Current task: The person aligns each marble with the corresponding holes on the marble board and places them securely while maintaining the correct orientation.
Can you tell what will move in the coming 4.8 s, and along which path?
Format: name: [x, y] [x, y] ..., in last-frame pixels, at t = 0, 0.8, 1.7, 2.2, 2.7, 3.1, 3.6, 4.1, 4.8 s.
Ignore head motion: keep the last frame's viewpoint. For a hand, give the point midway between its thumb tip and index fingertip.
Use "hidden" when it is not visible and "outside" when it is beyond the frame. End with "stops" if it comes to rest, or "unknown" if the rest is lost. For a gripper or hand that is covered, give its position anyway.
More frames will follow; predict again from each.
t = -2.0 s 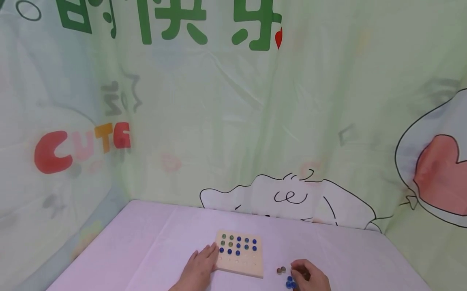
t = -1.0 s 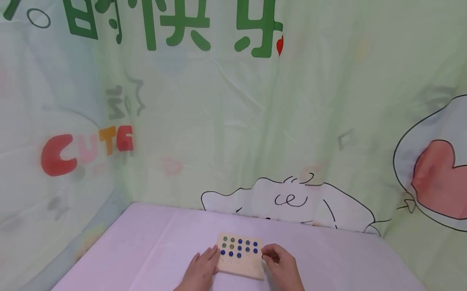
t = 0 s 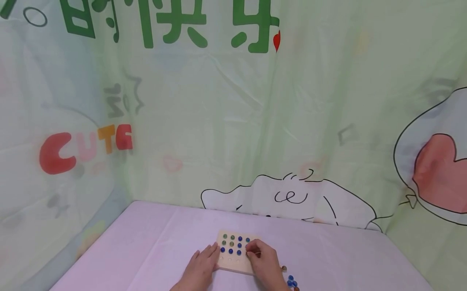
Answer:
right hand: [257, 250] [256, 251] [274, 251] [290, 255] [302, 264] [304, 269] [300, 270] stops

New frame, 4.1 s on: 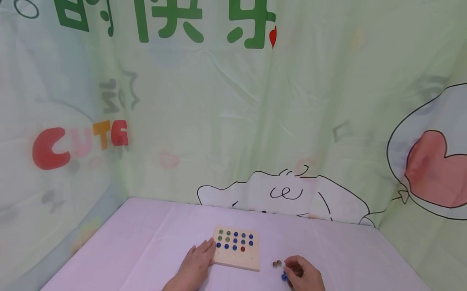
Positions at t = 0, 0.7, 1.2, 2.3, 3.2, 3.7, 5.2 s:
right hand: [295, 266] [293, 268] [294, 267] [299, 260] [285, 252] [275, 249] [260, 248]

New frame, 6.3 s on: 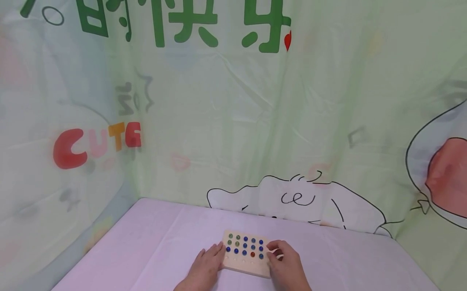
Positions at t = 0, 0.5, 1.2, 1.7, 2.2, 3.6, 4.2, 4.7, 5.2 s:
right hand: [279, 250] [294, 253] [306, 264] [311, 273] [313, 280] [307, 285] [314, 283] [314, 279] [305, 272]

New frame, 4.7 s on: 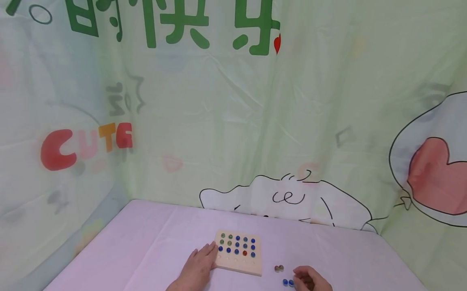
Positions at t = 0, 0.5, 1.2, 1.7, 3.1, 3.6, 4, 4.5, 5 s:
right hand: [304, 275] [295, 269] [273, 257] [258, 255] [231, 251] [229, 252] [230, 253] [230, 254] [240, 257]

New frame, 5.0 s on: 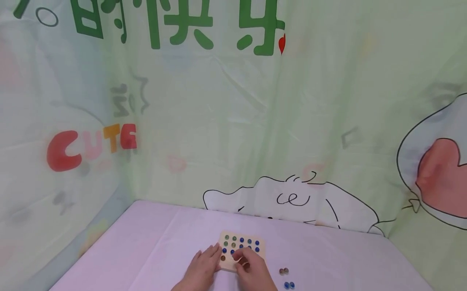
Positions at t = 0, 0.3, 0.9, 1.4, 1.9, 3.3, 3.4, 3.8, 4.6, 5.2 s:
right hand: [245, 260] [254, 261] [279, 264] [298, 269] [302, 275] [299, 275] [298, 273] [287, 264] [264, 259] [248, 257]

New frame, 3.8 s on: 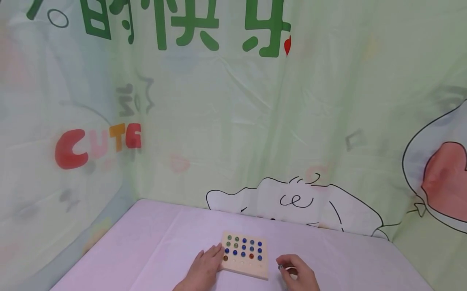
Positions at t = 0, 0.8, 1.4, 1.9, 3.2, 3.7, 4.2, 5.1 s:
right hand: [290, 266] [267, 260] [250, 258] [244, 258] [246, 259] [258, 260] [276, 260] [299, 275]

